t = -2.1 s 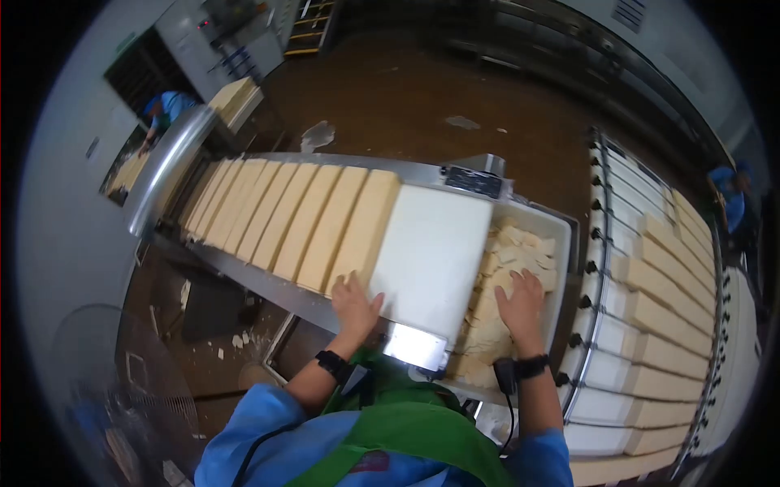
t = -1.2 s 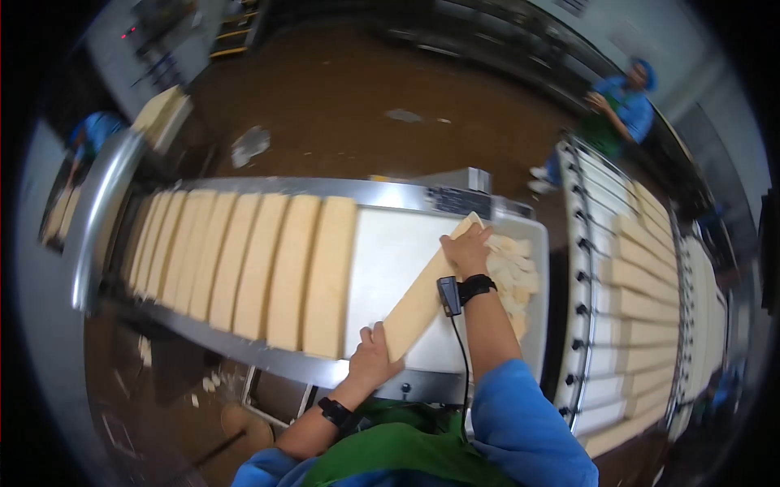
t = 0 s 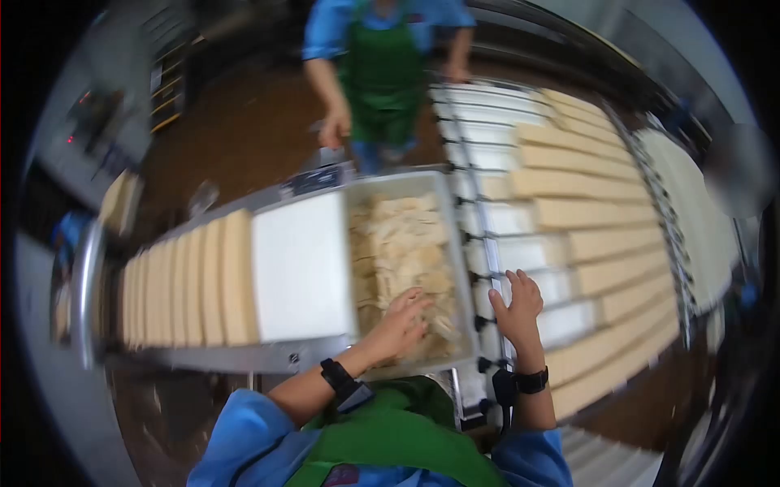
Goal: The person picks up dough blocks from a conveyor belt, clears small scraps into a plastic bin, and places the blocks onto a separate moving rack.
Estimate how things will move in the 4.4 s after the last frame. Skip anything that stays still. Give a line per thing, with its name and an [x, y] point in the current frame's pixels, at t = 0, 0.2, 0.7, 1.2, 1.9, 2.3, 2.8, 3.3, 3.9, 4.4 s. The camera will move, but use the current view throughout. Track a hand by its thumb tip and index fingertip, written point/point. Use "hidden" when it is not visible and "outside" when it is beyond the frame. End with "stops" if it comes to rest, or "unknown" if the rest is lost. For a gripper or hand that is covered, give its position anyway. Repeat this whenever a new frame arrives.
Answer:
long beige dough block: [240, 276] [240, 276] [254, 278] [318, 271] [551, 332] [582, 320] stops
long beige dough block: [196, 286] [196, 286] [196, 286] [196, 286] [196, 286] [196, 286] [196, 286] [222, 281] [286, 272] [482, 295]
small dough scrap: hidden hidden hidden hidden [507, 343] [472, 318] hidden hidden hidden hidden
left hand: [423, 325]/[430, 301] [295, 313]/[284, 299] [260, 336]/[229, 327] [286, 327]/[262, 302] [503, 358]/[519, 329] [457, 323]/[478, 298] [240, 328]/[215, 321] [235, 338]/[208, 329] [268, 337]/[253, 307] [420, 319]/[418, 275]
right hand: [491, 294]/[510, 272] [389, 271]/[398, 245] [225, 241]/[234, 217] [317, 222]/[351, 207] [587, 305]/[604, 306] [507, 346]/[505, 333] [451, 298]/[449, 287] [218, 253]/[225, 228] [299, 226]/[329, 208] [546, 275]/[564, 285]

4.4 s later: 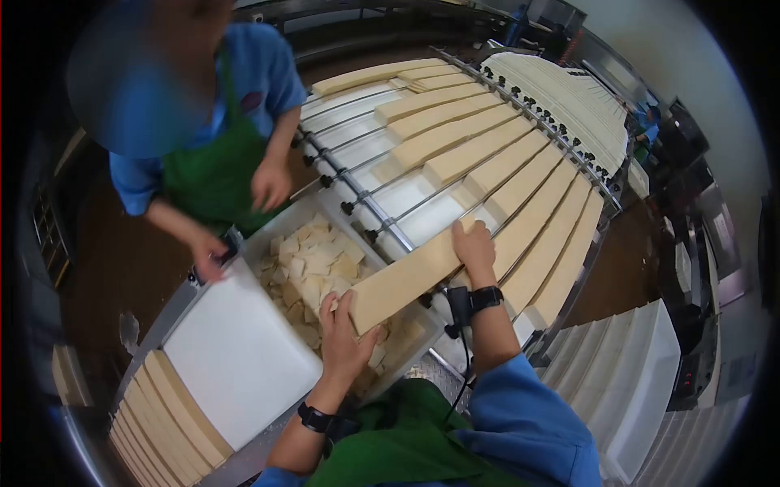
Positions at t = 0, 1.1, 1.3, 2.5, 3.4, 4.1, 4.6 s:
long beige dough block: [411, 276] [484, 230] [481, 233] [481, 234] [476, 234] [465, 238] [463, 238]
left hand: [373, 328]/[347, 293] [340, 388]/[340, 385] [338, 386]/[338, 384] [340, 385]/[338, 383] [357, 377]/[355, 372] [354, 373]/[351, 373] [352, 373]/[352, 371]
right hand: [456, 228]/[476, 226] [430, 276]/[442, 251] [428, 277]/[440, 254] [434, 271]/[444, 251] [436, 268]/[446, 248] stops

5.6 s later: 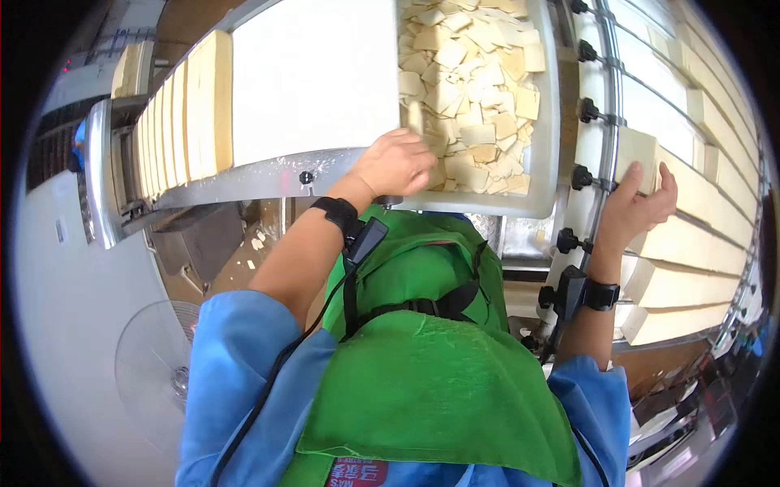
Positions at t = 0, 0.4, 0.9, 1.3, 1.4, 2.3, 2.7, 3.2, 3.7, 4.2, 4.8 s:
long beige dough block: [670, 183] [682, 187] [699, 203] [699, 203] [699, 203] [699, 203] hidden hidden hidden hidden hidden
long beige dough block: [196, 111] [196, 111] [196, 111] [196, 111] [196, 111] [202, 100] [208, 105] [345, 57] [629, 84] [673, 127] [682, 135]
left hand: [422, 168]/[424, 166] [422, 173]/[422, 168] [425, 173]/[421, 168] [363, 168]/[372, 164] [273, 154]/[277, 146] [224, 155]/[198, 157] [229, 153]/[201, 153] [301, 138]/[278, 99] [553, 73]/[573, 15] [625, 95]/[649, 79] [623, 104]/[637, 87]
right hand: [635, 164]/[661, 162] [639, 169]/[634, 133] [631, 152]/[643, 139] [621, 140]/[624, 130] [579, 119]/[583, 108] [229, 70]/[238, 40] [192, 71]/[201, 47] [378, 9]/outside [695, 125]/[693, 148] [713, 153]/[709, 163] [712, 148]/[723, 164]

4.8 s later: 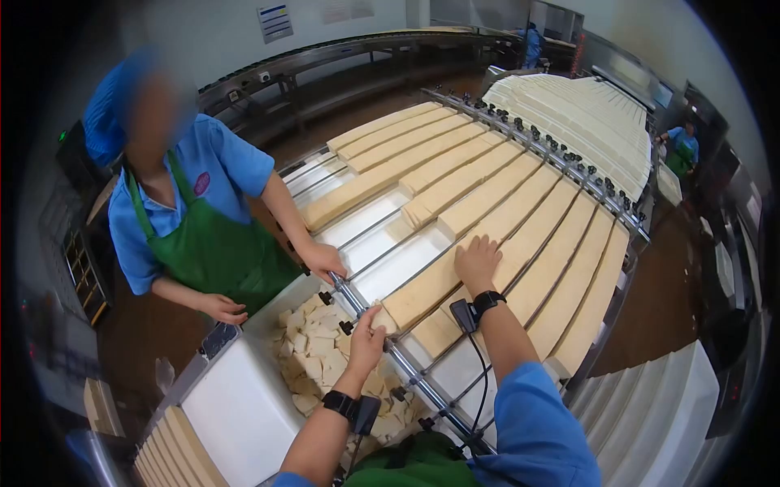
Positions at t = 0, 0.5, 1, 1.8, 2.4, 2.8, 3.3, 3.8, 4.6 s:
long beige dough block: [433, 282] [453, 261] stops
long beige dough block: [193, 450] [193, 450] [210, 442] [224, 434] [321, 345] [377, 278] [421, 248] [414, 252] hidden
long beige dough block: [171, 474] [171, 474] [171, 474] [171, 474] [171, 474] hidden hidden hidden [196, 450]
small dough scrap: hidden hidden hidden hidden hidden [319, 306] [345, 294] hidden hidden
left hand: [381, 330]/[380, 310] [251, 433]/[245, 426] [234, 486]/outside [240, 481]/[219, 477] [292, 406]/[262, 382] [328, 318]/[319, 295] [342, 300]/[340, 287] [288, 415]/[292, 410] outside
right hand: [458, 250]/[478, 237] [377, 312]/[376, 294] [233, 414]/[229, 402] [193, 408]/[192, 384] [337, 298]/[370, 277] [414, 246]/[437, 236] [358, 286]/[358, 282] [356, 288]/[360, 285] [221, 447]/[220, 446]

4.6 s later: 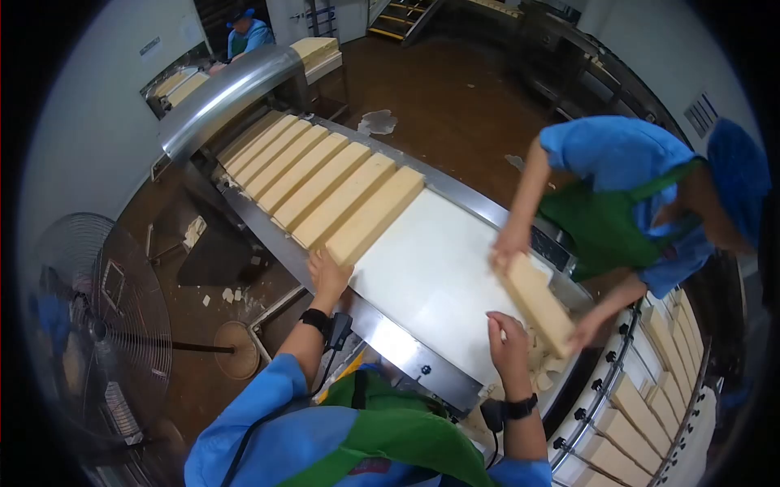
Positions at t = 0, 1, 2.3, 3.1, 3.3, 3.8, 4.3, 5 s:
long beige dough block: [375, 217] [392, 236] outside outside outside outside outside outside
left hand: [350, 265]/[320, 244] [355, 279]/[341, 245] outside [519, 408]/[523, 405] [492, 397]/[493, 394] [489, 400]/[489, 398] stops
right hand: [493, 321]/[491, 318] [412, 199]/[439, 189] outside outside outside outside outside [542, 455]/[568, 449]

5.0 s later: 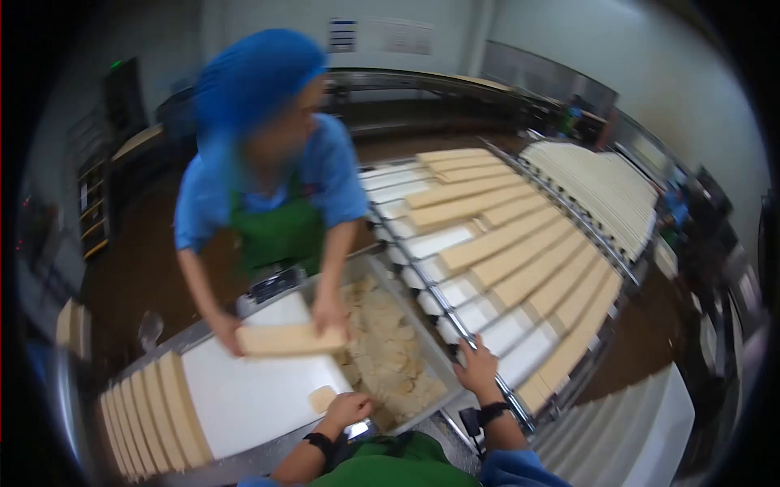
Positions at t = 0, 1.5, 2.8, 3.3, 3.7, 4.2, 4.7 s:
left hand: [369, 402]/[370, 399] [373, 401]/[365, 404] [375, 404]/[359, 407] [373, 400]/[362, 404] [371, 401]/[363, 404] [369, 399]/[364, 399] [373, 405]/[356, 408]

